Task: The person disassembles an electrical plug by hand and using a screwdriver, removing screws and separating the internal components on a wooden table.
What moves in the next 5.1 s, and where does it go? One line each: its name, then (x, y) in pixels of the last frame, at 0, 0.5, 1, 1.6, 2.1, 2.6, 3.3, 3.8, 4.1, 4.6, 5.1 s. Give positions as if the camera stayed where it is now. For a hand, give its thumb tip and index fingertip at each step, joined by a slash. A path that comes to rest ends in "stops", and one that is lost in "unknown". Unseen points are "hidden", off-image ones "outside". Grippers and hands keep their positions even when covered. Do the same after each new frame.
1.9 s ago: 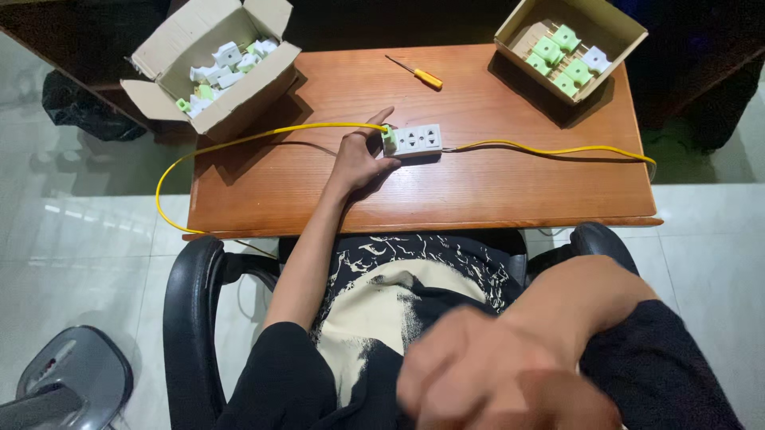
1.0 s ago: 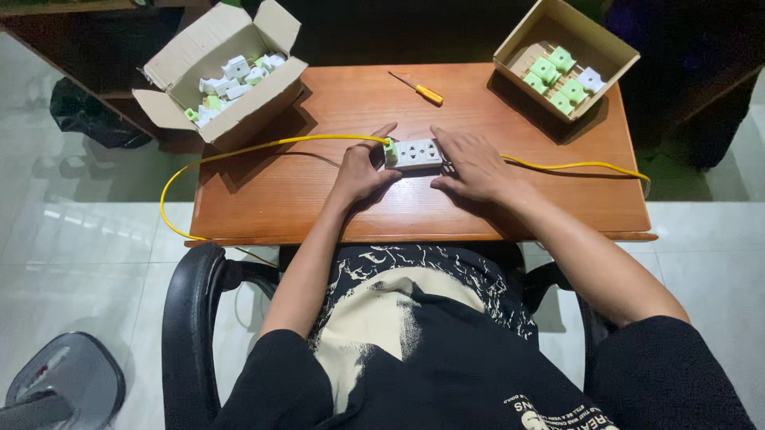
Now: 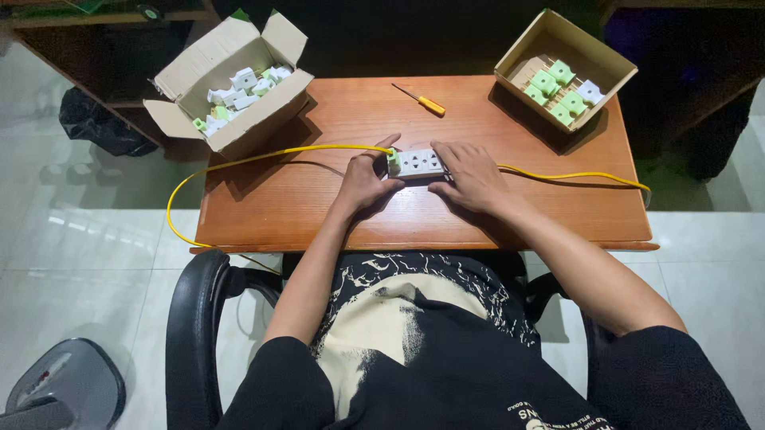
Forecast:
left hand: (401, 187)/(399, 133) (401, 186)/(399, 133) (401, 186)/(399, 133) (401, 187)/(401, 138) (401, 187)/(398, 134) (402, 187)/(399, 134) (400, 188)/(402, 144) (401, 189)/(402, 145) (401, 187)/(402, 149) (402, 188)/(402, 152) (403, 188)/(402, 144)

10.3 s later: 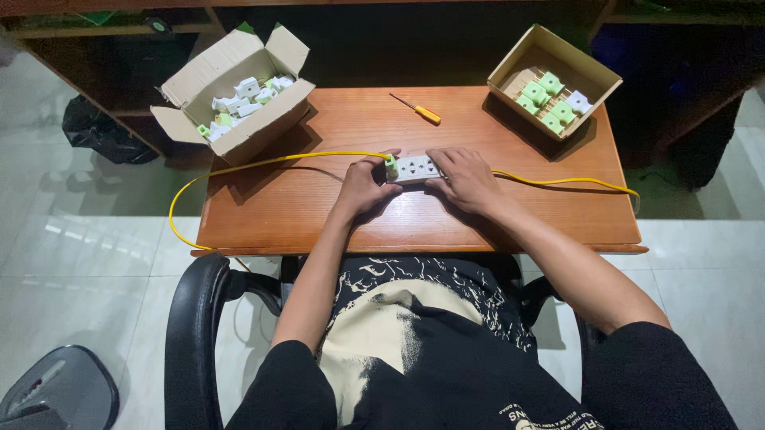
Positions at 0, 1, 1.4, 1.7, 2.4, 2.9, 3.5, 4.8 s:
green plug with yellow cord: (391, 167) (406, 158) (411, 156) (410, 159) stops
left hand: (402, 191)/(399, 160) (413, 160)/(410, 144) (418, 164)/(413, 149) (416, 168)/(411, 153) (396, 192)/(395, 155) (392, 190)/(389, 156) stops

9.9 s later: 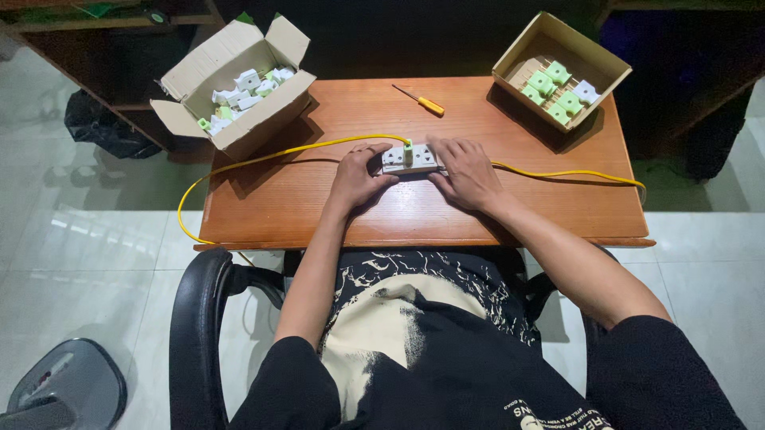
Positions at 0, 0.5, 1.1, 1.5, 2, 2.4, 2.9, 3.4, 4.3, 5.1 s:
green plug with yellow cord: (408, 154) (408, 154) (406, 149) (405, 143) (402, 133) (393, 139) (379, 155) (380, 156) (384, 161) (385, 162)
white power strip: (411, 159) (411, 159) (416, 158) (419, 160) (416, 161) (449, 144) stops
yellow-handled screwdriver: (421, 100) (421, 100) (421, 100) (421, 100) (421, 100) (421, 100) (419, 100) (441, 98) (416, 159) (416, 161)
left hand: (395, 182)/(392, 146) (394, 183)/(388, 145) (408, 154)/(408, 143) (410, 151)/(408, 144) (403, 132)/(400, 125) (392, 152)/(381, 137) (389, 164)/(385, 156) (390, 166)/(381, 165) (392, 170)/(383, 167) (393, 171)/(385, 167)
right hand: (430, 177)/(428, 142) (429, 176)/(426, 142) (428, 176)/(425, 143) (426, 177)/(426, 145) (427, 178)/(427, 146) (462, 162)/(468, 136) (420, 116)/(421, 116) (454, 99)/(450, 91) (413, 159)/(415, 159) (412, 167)/(420, 156)

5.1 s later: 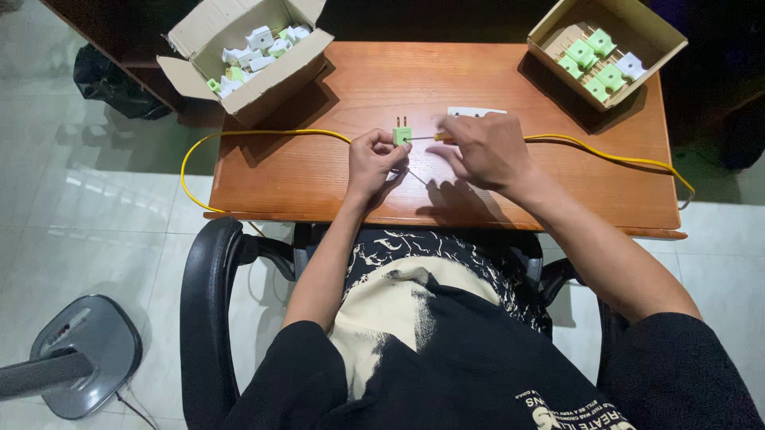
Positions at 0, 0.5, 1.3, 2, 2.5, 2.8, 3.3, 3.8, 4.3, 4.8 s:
green plug with yellow cord: (402, 136) (404, 137) (403, 137) (402, 136) (403, 136) (403, 137) (403, 137) (402, 137) (404, 133) (410, 109)
yellow-handled screwdriver: (438, 137) (437, 137) (437, 135) (438, 138) (437, 138) (436, 137) (439, 138) (437, 140) (436, 136) (457, 137)
left hand: (410, 147)/(402, 141) (412, 149)/(403, 143) (411, 148)/(402, 143) (413, 149)/(403, 142) (410, 148)/(402, 141) (411, 149)/(403, 142) (412, 150)/(404, 142) (409, 149)/(402, 140) (411, 146)/(403, 139) (408, 126)/(406, 115)
right hand: (432, 144)/(442, 132) (435, 147)/(428, 121) (450, 138)/(421, 105) (436, 147)/(426, 117) (436, 152)/(420, 116) (437, 151)/(418, 113) (439, 140)/(428, 121) (430, 152)/(421, 124) (438, 139)/(420, 120) (458, 144)/(461, 140)

